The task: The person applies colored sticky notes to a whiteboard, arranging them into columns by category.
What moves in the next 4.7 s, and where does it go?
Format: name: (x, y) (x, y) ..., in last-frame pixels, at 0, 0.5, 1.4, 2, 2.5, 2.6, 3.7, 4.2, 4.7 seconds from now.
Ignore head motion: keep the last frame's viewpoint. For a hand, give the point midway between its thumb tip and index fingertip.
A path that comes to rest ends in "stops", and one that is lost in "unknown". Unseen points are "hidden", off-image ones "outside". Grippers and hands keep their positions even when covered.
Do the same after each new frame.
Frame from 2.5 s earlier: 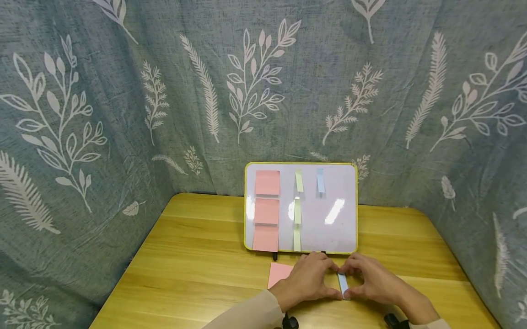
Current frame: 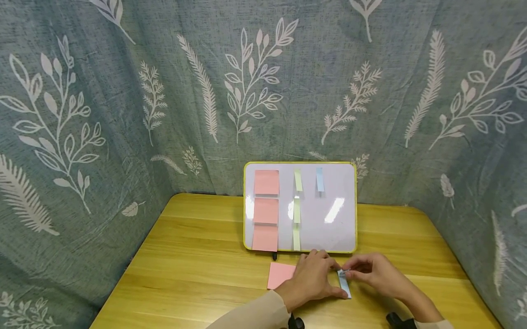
light blue sticky note strip: (343, 275) (343, 270) (344, 264) (345, 261) (347, 249) (347, 248) (331, 233) (326, 229) (324, 225)
left hand: (348, 278) (348, 278) (348, 277) (347, 278) (346, 279) (346, 279) (332, 235) (328, 226) (326, 225)
right hand: (348, 268) (348, 259) (348, 252) (349, 247) (351, 241) (352, 238) (342, 232) (335, 232) (333, 233)

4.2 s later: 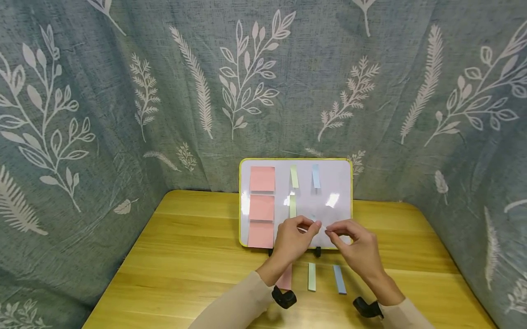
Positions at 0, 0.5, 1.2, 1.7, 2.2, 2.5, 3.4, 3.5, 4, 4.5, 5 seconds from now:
light blue sticky note strip: (322, 227) (320, 223) (319, 217) (319, 216) (318, 214) (317, 211) stops
left hand: (324, 223) (322, 223) (321, 216) (320, 213) (319, 211) (317, 207) (310, 179) (311, 178) (317, 179) stops
right hand: (331, 229) (330, 230) (327, 220) (324, 217) (323, 215) (323, 213) stops

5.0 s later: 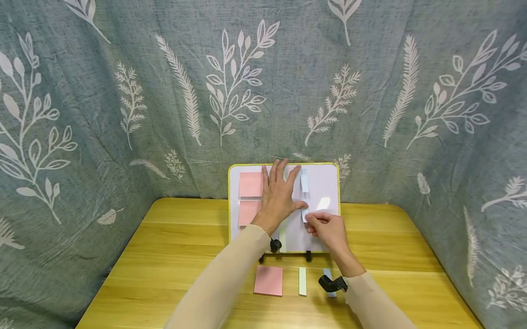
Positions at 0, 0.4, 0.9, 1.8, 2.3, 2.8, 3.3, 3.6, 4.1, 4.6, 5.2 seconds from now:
left hand: (308, 184) (308, 183) (307, 178) (305, 178) (305, 185) (304, 200) (301, 216) (303, 227) (313, 256) (320, 272) (327, 277)
right hand: (311, 213) (310, 213) (310, 213) (312, 217) (314, 220) (317, 225) (320, 232) (323, 239) (326, 261) (330, 274) (330, 277)

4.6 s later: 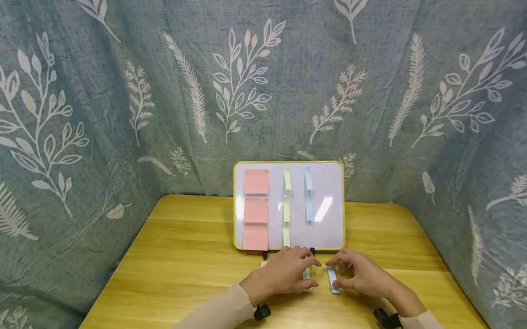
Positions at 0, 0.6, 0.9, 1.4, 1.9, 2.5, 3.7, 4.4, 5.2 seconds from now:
light blue sticky note strip: (333, 281) (333, 281) (333, 281) (333, 280) (333, 277) (331, 275) (331, 272) (331, 267) (332, 261)
left hand: (323, 270) (330, 275) (331, 275) (332, 276) (336, 276) stops
right hand: (333, 272) (332, 275) (332, 275) (332, 272) (334, 269) (336, 268) (337, 268) (337, 257) (338, 249)

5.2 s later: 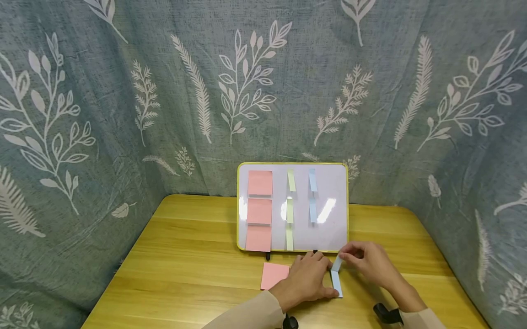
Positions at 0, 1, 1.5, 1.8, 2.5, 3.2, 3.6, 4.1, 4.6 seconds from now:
light blue sticky note strip: (337, 263) (339, 259) (342, 250) (340, 246) (331, 241) (323, 239) (320, 239) stops
left hand: (339, 277) (339, 277) (340, 277) (340, 277) (331, 246) (325, 235) (322, 233) stops
right hand: (342, 252) (346, 245) (349, 240) (348, 238) (340, 238) (332, 245) (329, 245) (327, 239) (322, 241)

